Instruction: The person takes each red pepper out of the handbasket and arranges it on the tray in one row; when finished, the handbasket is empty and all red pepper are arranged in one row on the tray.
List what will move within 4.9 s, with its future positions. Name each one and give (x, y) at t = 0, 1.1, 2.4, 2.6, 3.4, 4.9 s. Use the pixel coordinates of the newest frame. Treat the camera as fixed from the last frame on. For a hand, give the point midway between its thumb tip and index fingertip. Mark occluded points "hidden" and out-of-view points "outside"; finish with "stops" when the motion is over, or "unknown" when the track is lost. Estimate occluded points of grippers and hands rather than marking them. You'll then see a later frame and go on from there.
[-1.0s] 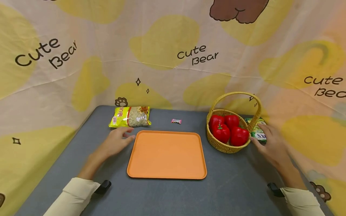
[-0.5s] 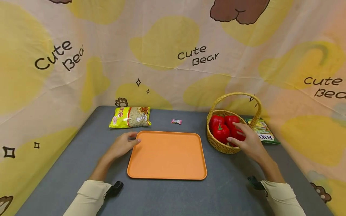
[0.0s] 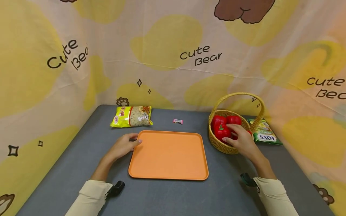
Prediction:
red bell pepper: (223, 132) (226, 133) (186, 137) (180, 138) (161, 139) (146, 134)
right hand: (223, 133) (228, 132) (186, 136) (179, 138) (161, 138) (144, 133)

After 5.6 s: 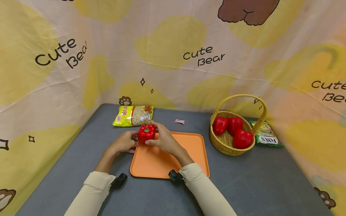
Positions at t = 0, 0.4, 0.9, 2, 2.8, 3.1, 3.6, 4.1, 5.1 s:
right hand: (146, 132) (147, 132) (150, 132) (208, 130) (242, 128) (246, 129) (244, 135) (240, 136) (239, 136)

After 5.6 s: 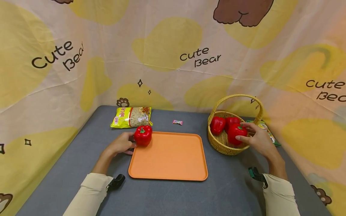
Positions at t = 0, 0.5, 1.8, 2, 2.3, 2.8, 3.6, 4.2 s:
red bell pepper: (237, 134) (230, 129) (184, 135) (178, 136) (171, 136) (163, 136) (160, 136) (160, 137)
right hand: (236, 130) (228, 127) (183, 135) (177, 135) (170, 135) (162, 136) stops

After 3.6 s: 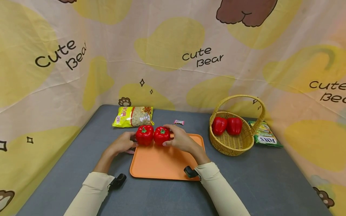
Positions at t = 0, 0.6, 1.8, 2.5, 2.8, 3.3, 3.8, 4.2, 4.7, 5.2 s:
red bell pepper: (220, 125) (220, 125) (220, 125) (220, 125) (219, 126) (219, 125) (220, 130) (220, 130) (220, 131) (225, 131)
right hand: (160, 135) (161, 135) (208, 130) (222, 119) (223, 118) (221, 119) (220, 123) (219, 126) (221, 127) (225, 127)

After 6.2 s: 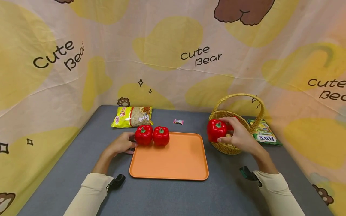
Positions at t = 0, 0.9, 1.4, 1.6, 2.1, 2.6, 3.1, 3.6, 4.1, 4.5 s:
red bell pepper: (217, 130) (191, 138) (183, 138) (182, 138) (179, 137) stops
right hand: (217, 129) (189, 138) (183, 138) (181, 138) (178, 136) (178, 136) (178, 136) (177, 135) (182, 135) (197, 134)

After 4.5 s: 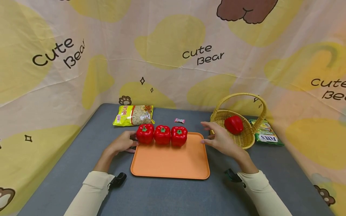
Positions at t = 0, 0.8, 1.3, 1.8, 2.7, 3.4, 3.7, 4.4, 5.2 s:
right hand: (199, 133) (229, 122) (231, 115) (228, 111) (230, 116) (229, 121) (229, 123) (228, 121) (231, 123)

